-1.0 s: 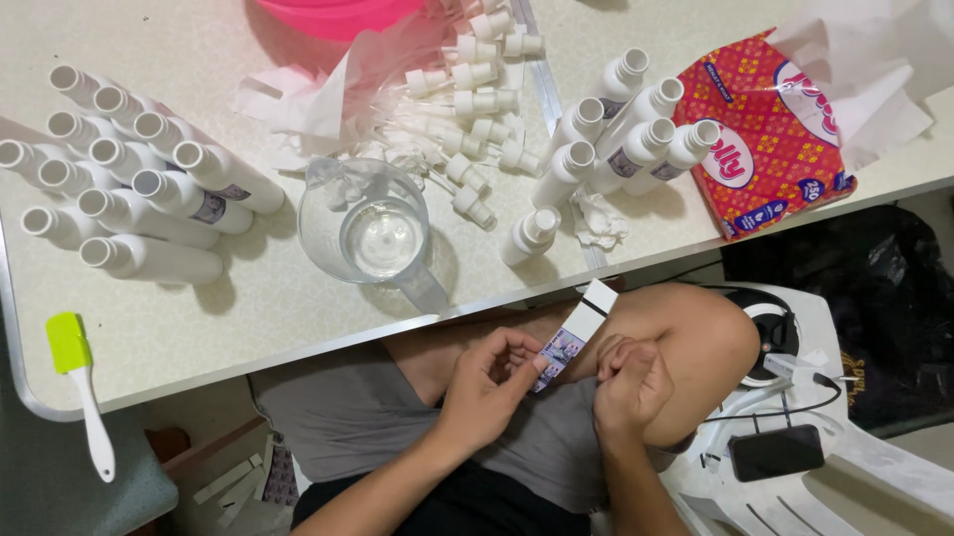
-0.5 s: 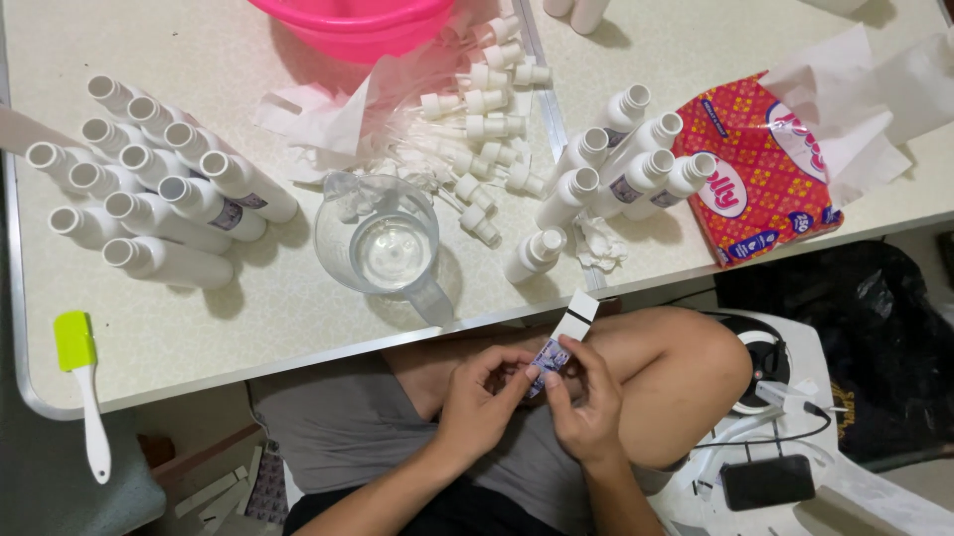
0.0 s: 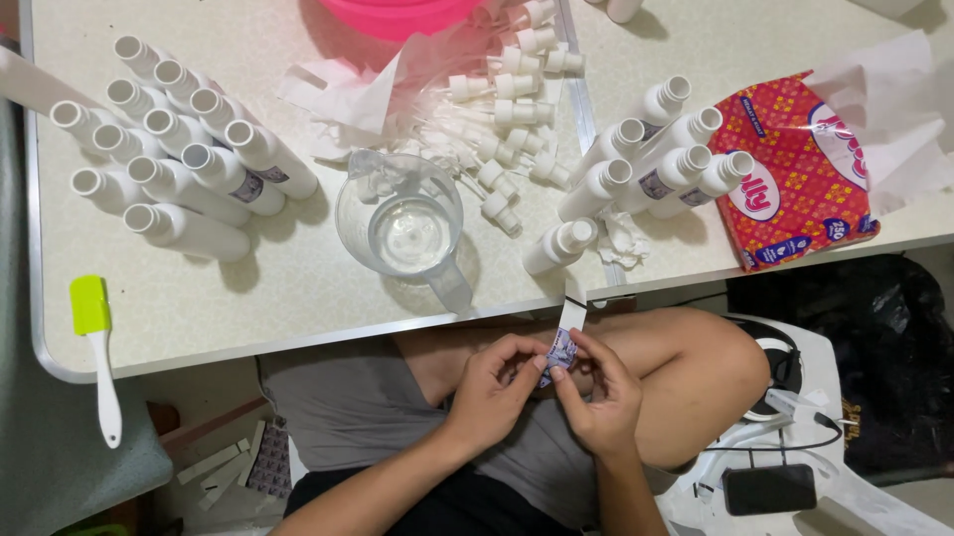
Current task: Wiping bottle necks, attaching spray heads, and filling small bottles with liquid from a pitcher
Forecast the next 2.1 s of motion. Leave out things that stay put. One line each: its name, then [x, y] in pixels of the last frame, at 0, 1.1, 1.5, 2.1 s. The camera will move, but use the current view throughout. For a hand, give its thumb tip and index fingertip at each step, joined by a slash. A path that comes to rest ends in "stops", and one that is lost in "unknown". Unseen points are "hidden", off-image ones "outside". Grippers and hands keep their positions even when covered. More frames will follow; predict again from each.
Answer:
right hand: [556, 366]/[576, 332] [559, 371]/[570, 341] [558, 372]/[566, 348] [555, 372]/[559, 351]

